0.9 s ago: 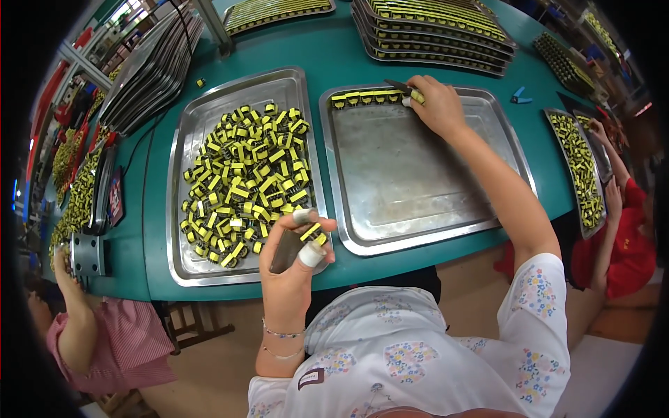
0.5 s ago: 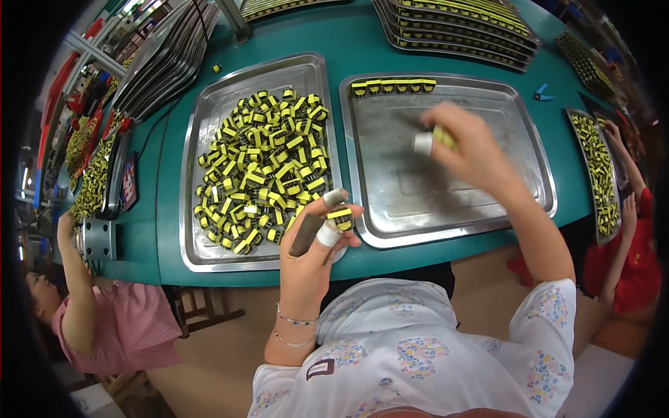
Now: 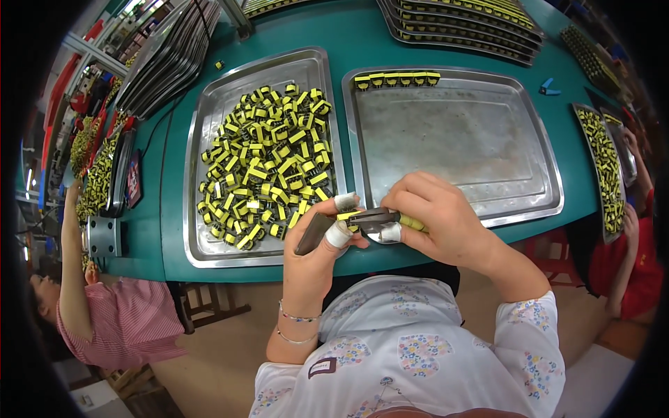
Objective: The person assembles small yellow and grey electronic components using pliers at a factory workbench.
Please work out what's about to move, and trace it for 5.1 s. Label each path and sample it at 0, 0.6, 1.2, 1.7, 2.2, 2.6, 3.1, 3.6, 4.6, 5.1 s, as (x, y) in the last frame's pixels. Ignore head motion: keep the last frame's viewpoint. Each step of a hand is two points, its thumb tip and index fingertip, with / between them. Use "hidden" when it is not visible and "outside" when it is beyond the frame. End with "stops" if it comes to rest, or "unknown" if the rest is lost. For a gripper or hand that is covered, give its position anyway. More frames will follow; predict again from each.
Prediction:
pliers with yellow handles: (392, 217) (397, 219) (384, 227) (382, 225) (384, 221) (380, 222) (379, 209) (380, 214) (380, 226) (380, 227)
small yellow and grey component: (349, 219) (343, 217) (337, 224) (336, 223) (331, 220) (333, 222) (337, 228) (330, 226) (328, 234) (331, 238)
flat dark grey metal plate: (313, 235) (311, 236) (307, 248) (307, 248) (305, 247) (308, 248) (304, 249) (300, 249) (309, 261) (318, 266)
left hand: (345, 223)/(347, 196) (350, 230)/(335, 199) (352, 238)/(325, 212) (353, 235)/(325, 212) (347, 233)/(317, 209) (347, 234)/(320, 212) (311, 222)/(325, 197) (313, 228)/(326, 202) (330, 239)/(324, 213) (343, 243)/(329, 217)
right hand: (405, 225)/(393, 209) (405, 230)/(397, 211) (394, 236)/(386, 219) (397, 235)/(387, 218) (390, 233)/(386, 213) (389, 235)/(385, 216) (359, 233)/(351, 208) (362, 232)/(360, 215) (396, 234)/(389, 213) (389, 240)/(400, 219)

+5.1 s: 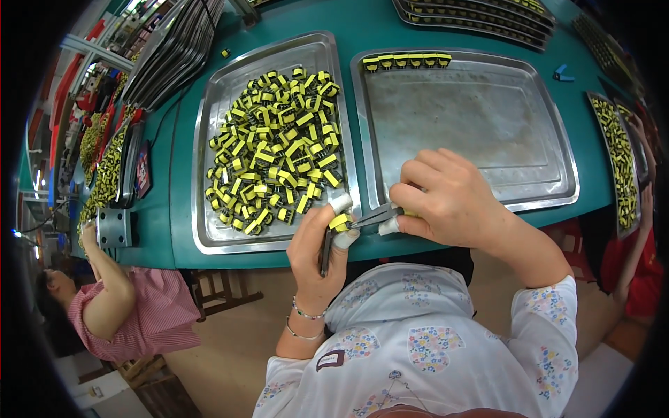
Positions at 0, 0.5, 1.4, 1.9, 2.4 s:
left hand: (351, 228)/(337, 201) (358, 229)/(342, 206) (357, 230)/(325, 204) (352, 232)/(315, 216) (348, 227)/(319, 216)
right hand: (399, 225)/(411, 203) (404, 222)/(414, 189) (404, 213)/(408, 193) (394, 223)/(397, 206) (401, 223)/(399, 206)

